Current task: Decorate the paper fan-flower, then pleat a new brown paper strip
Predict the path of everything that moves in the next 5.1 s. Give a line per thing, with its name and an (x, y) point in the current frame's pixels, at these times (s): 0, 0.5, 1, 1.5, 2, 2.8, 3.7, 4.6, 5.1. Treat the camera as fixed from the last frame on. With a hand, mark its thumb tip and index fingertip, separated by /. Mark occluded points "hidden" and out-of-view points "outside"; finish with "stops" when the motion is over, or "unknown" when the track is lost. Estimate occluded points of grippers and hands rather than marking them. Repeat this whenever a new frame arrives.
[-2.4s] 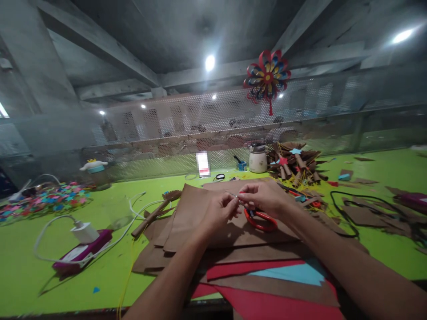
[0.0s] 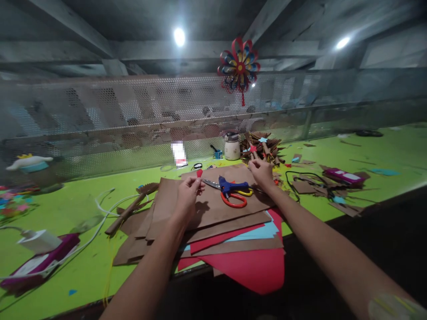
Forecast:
blue glue gun: (228, 187) (226, 184) (230, 175) (230, 175) (231, 175) (225, 176) stops
right hand: (251, 164)/(248, 166) (236, 190)/(237, 188) (242, 176)/(239, 174) (243, 175)/(241, 173) (242, 172)/(239, 170) (229, 194)/(224, 185) (214, 200)/(218, 193) (215, 196)/(216, 195) (218, 194)/(215, 189)

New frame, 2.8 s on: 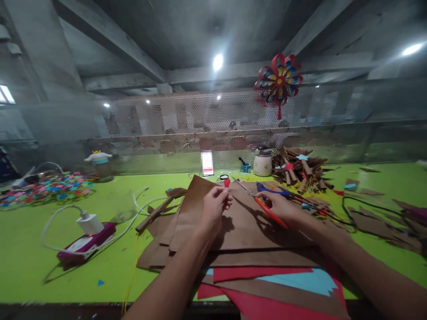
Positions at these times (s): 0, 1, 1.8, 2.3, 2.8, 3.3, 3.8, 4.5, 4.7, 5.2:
small red paper cutout: (227, 183) hidden (230, 184) (231, 183) (231, 183) (232, 184) (232, 185) (230, 189) (234, 187) (239, 190)
red and yellow handled scissors: (262, 204) (261, 212) (261, 212) (262, 211) (262, 210) (264, 210) (265, 210) (269, 201) (265, 209) (265, 222)
right hand: (261, 213)/(255, 200) (245, 216)/(249, 208) (247, 212)/(247, 210) (250, 210)/(246, 204) (250, 210)/(246, 212) (249, 212)/(251, 220) (252, 213)/(254, 219) (256, 203)/(260, 210) (256, 204)/(257, 202) (254, 201)/(249, 201)

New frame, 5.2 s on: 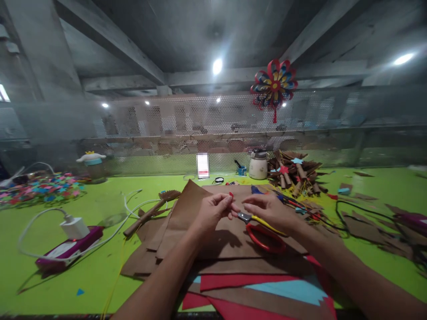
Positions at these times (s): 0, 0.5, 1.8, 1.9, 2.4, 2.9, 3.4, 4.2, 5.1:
small red paper cutout: (231, 195) (231, 198) (233, 206) stops
left hand: (234, 197)/(235, 203) (234, 199)/(238, 206) (240, 206)/(239, 214) (239, 206)/(239, 215) (236, 210)/(238, 214) (237, 210)/(240, 210) (236, 204)/(238, 206) (236, 202)/(234, 206) (236, 202)/(231, 201)
right hand: (246, 206)/(241, 206) (233, 200)/(230, 202) (235, 202)/(235, 211) (236, 202)/(235, 210) (237, 204)/(233, 205) (238, 207)/(233, 205) (236, 205)/(235, 205) (239, 209)/(238, 206) (235, 204)/(237, 211)

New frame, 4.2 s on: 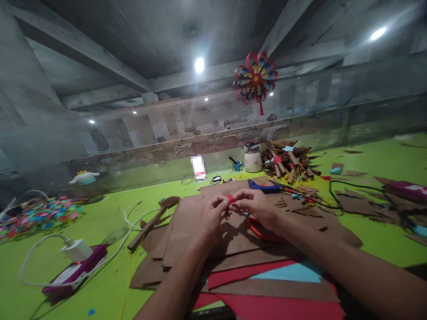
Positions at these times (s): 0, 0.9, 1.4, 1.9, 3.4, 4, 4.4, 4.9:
left hand: (231, 200)/(230, 204) (231, 200)/(227, 199) (229, 199)/(223, 194) unknown
right hand: (235, 205)/(234, 203) (231, 202)/(234, 208) (233, 204)/(232, 205) (234, 203)/(234, 204) (234, 201)/(235, 202) (232, 204)/(236, 208) (237, 192)/(236, 200) (234, 201)/(236, 203)

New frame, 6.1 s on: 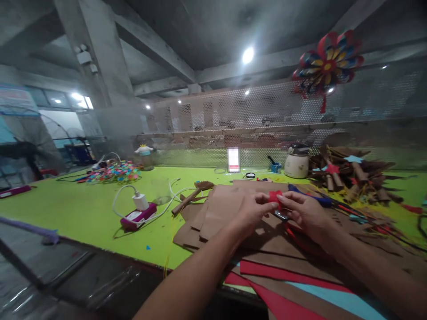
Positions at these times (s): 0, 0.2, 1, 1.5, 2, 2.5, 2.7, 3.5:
small red paper cutout: (275, 197) (281, 199) (270, 216) (269, 219) (283, 200) (274, 197) (269, 202) (250, 189)
brown paper fan-flower: (191, 196) (191, 196) (193, 195) (187, 174) (222, 141) (262, 167) (263, 167) (247, 167)
left hand: (282, 204)/(278, 204) (276, 198)/(272, 199) (191, 204)/(185, 208) (180, 189)/(177, 187) (234, 173)/(226, 172) (265, 190)/(270, 192) (273, 192)/(273, 197) (255, 185)/(252, 194)
right hand: (279, 198)/(278, 201) (282, 197)/(285, 199) (268, 211)/(272, 216) (266, 214)/(270, 220) (285, 194)/(282, 199) (279, 193)/(276, 198) (274, 196)/(270, 200) (314, 190)/(309, 191)

